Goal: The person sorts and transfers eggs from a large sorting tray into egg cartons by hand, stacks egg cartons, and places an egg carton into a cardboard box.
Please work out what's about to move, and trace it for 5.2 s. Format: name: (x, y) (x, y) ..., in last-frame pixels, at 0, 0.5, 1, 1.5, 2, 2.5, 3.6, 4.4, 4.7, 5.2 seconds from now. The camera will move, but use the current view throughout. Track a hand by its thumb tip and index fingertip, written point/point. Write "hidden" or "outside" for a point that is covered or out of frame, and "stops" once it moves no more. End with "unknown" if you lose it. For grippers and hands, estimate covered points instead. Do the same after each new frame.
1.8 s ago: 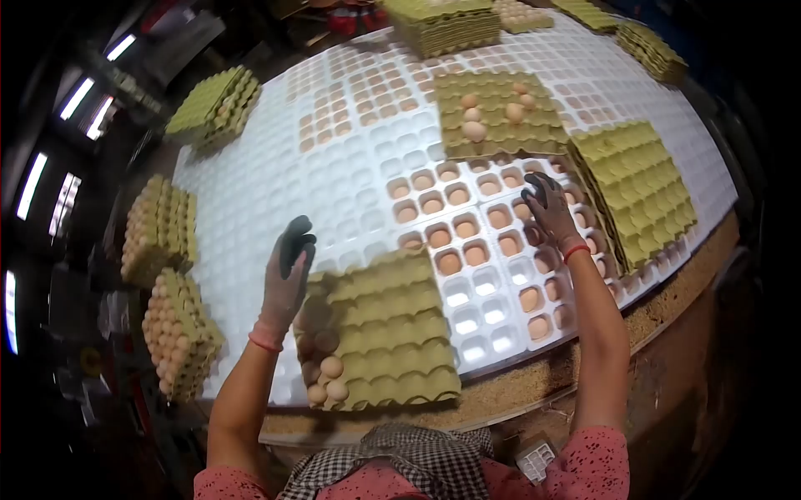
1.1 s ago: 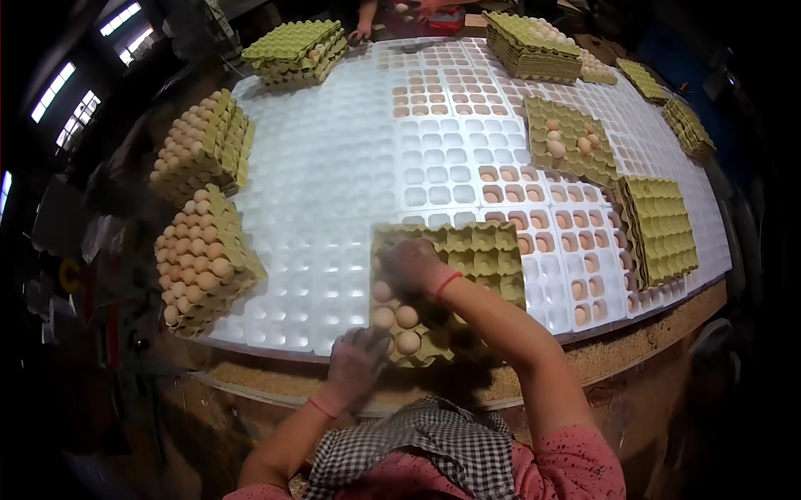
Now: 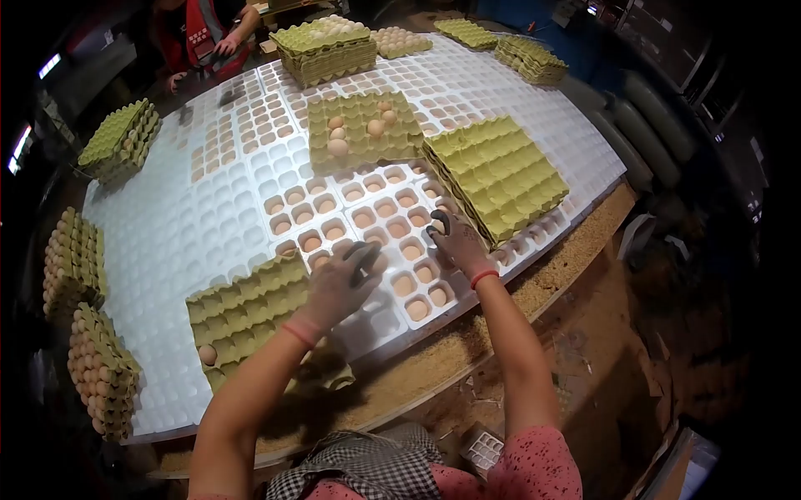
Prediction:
green pulp egg tray: (263, 330) (263, 330) (263, 330) (263, 330) (263, 330) (309, 199) (492, 170) stops
brown egg: (208, 355) (208, 355) (211, 353) (211, 331) hidden hidden hidden hidden hidden hidden
brown egg: hidden (242, 395) (242, 395) (348, 296) (364, 303) hidden hidden hidden hidden hidden
left hand: (376, 281)/(374, 247) (383, 302)/(388, 276) (210, 370)/(203, 343) (209, 353)/(195, 319) (243, 308)/(222, 269) (245, 255)/(242, 232) (101, 423)/(91, 426) (91, 418)/(79, 410) (89, 420)/(88, 418) (90, 413)/(89, 410)
right hand: (433, 232)/(438, 216) (444, 273)/(447, 257) (276, 406)/(253, 380) (350, 310)/(355, 279) (367, 336)/(368, 312) (309, 333)/(307, 255) (162, 315)/(157, 293) (86, 338)/(102, 334) (84, 336)/(98, 333) (79, 336)/(95, 333)

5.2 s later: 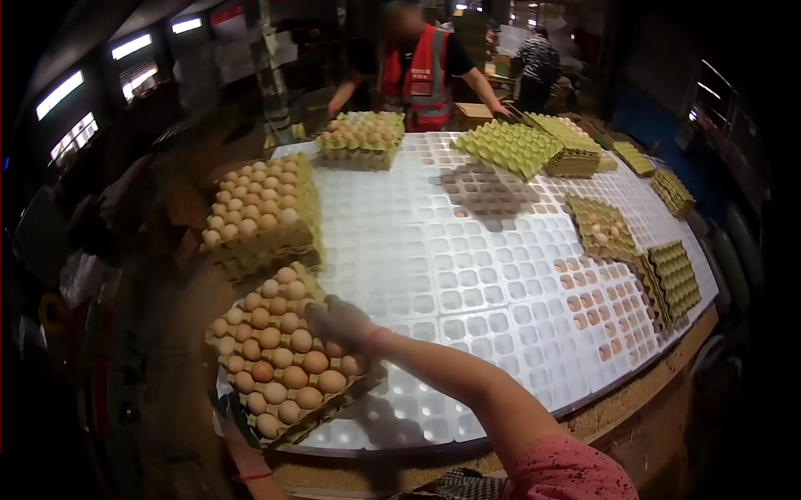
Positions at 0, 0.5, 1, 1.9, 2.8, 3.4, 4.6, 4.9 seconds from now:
green pulp egg tray: (283, 352) (378, 338) (474, 384) stops
left hand: (228, 399)/(218, 391) (296, 412)/(306, 396) (485, 455)/(495, 453) (523, 396)/(515, 381) (560, 314)/(550, 305) (514, 342)/(513, 317) (529, 264)/(523, 253) (470, 267)/(462, 249)
right hand: (312, 306)/(327, 312) (435, 270)/(425, 279) (470, 331)/(462, 315) (551, 390)/(553, 366) (561, 298)/(563, 288) (548, 321)/(544, 307) (533, 256)/(534, 249) (507, 325)/(500, 306)

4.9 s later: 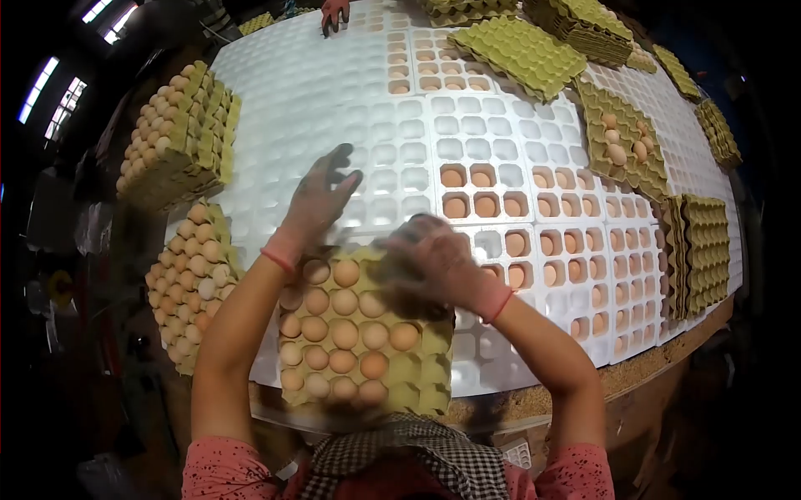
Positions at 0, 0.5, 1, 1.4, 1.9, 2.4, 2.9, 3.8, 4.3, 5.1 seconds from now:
left hand: (352, 174)/(346, 147) (335, 293)/(351, 266) (338, 326)/(352, 296) (393, 341)/(406, 300) (478, 372)/(478, 359) (335, 389)/(346, 367) (340, 413)/(335, 390) (504, 391)/(511, 376) (296, 410)/(293, 384) (290, 383)/(289, 354)
right hand: (389, 277)/(382, 244) (406, 354)/(409, 330) (400, 334)/(400, 306) (500, 310)/(510, 280) (525, 308)/(527, 293) (382, 394)/(379, 367) (349, 344)/(340, 314) (553, 363)/(547, 345) (319, 400)/(306, 381) (317, 331)/(312, 315)

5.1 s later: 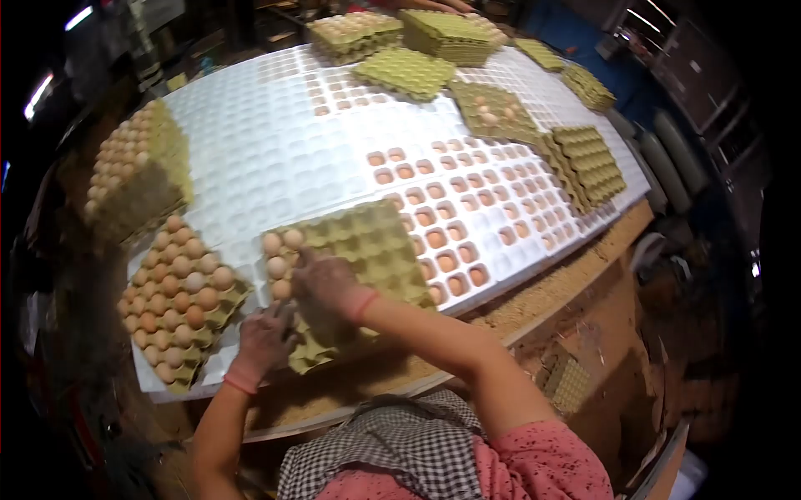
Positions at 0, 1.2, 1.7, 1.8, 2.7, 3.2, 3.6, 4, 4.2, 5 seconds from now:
brown egg: (272, 242) (272, 242) (272, 242) (272, 242) (272, 242) (276, 220) hidden hidden hidden hidden
light brown egg: hidden hidden hidden hidden hidden (282, 282) (292, 236) hidden hidden hidden
left hand: (296, 341)/(289, 310) (520, 236)/(520, 225) (357, 250)/(356, 228) (287, 275)/(287, 256) (280, 282)/(274, 253) (283, 308)/(273, 275) (292, 252)/(280, 223) (338, 177)/(331, 172) (338, 167)/(333, 156) (127, 364)/(112, 368)
right hand: (308, 286)/(299, 275) (525, 243)/(525, 232) (501, 243)/(501, 219) (503, 235)/(504, 217) (303, 255)/(297, 227) (280, 241)/(279, 212) (472, 199)/(478, 179) (350, 167)/(350, 163) (339, 161)/(343, 154) (362, 217)/(356, 187)

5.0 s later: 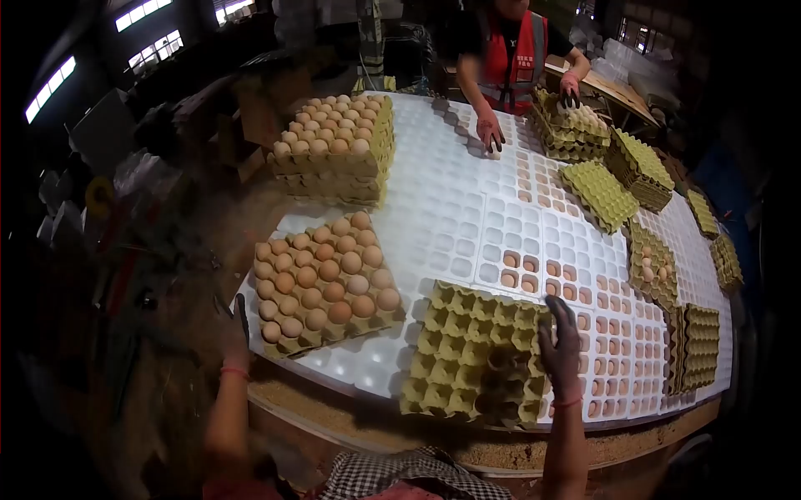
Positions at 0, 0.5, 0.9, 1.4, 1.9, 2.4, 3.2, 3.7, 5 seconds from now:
green pulp egg tray: (323, 281) (320, 275) (472, 337) (487, 360) stops
pale egg: (358, 285) (362, 278) (514, 376) (524, 386) (522, 385) (522, 385) (501, 368) (486, 356) (495, 310)
left hand: (238, 300)/(217, 290) (269, 299)/(263, 279) (388, 370)/(392, 342) (429, 369)/(428, 337) (417, 368)/(408, 337) (424, 369)/(421, 341) (518, 399)/(529, 377) (476, 368)/(478, 342) (485, 304)/(492, 289)
right hand: (542, 326)/(551, 300) (376, 263)/(380, 259) (545, 371)/(552, 353) (547, 415)/(550, 395) (549, 392)/(547, 383) (551, 390)/(544, 385) (543, 379)/(539, 368) (542, 386)/(538, 365) (664, 253)/(672, 249)

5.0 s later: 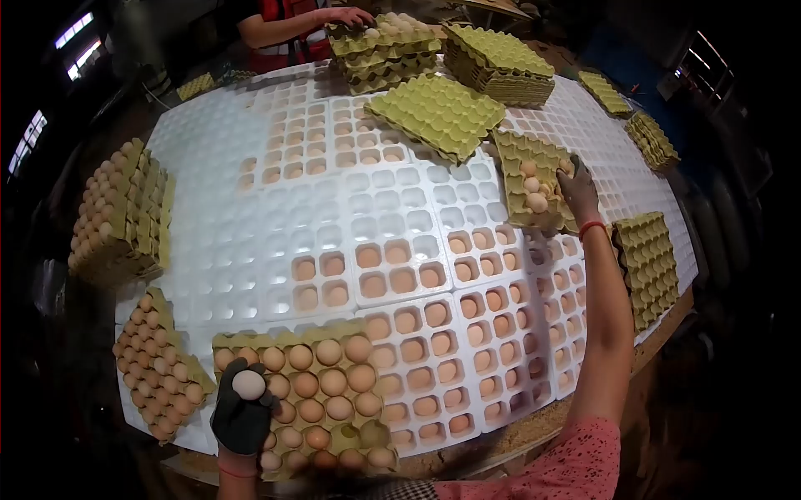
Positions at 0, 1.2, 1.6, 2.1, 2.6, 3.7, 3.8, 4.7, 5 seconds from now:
left hand: (225, 390)/(236, 361) (325, 378)/(326, 342) (286, 364)/(286, 343) (324, 405)/(343, 383) (330, 225)/(328, 206) (272, 381)/(264, 344) (273, 381)/(271, 348) (277, 400)/(280, 391) (251, 406)/(252, 380)
right hand: (555, 169)/(568, 159) (381, 337)/(369, 311) (364, 386)/(363, 363) (378, 410)/(368, 386) (367, 236)/(379, 218) (299, 372)/(293, 347) (304, 361)/(300, 339) (331, 388)/(324, 365) (344, 382)/(334, 349)

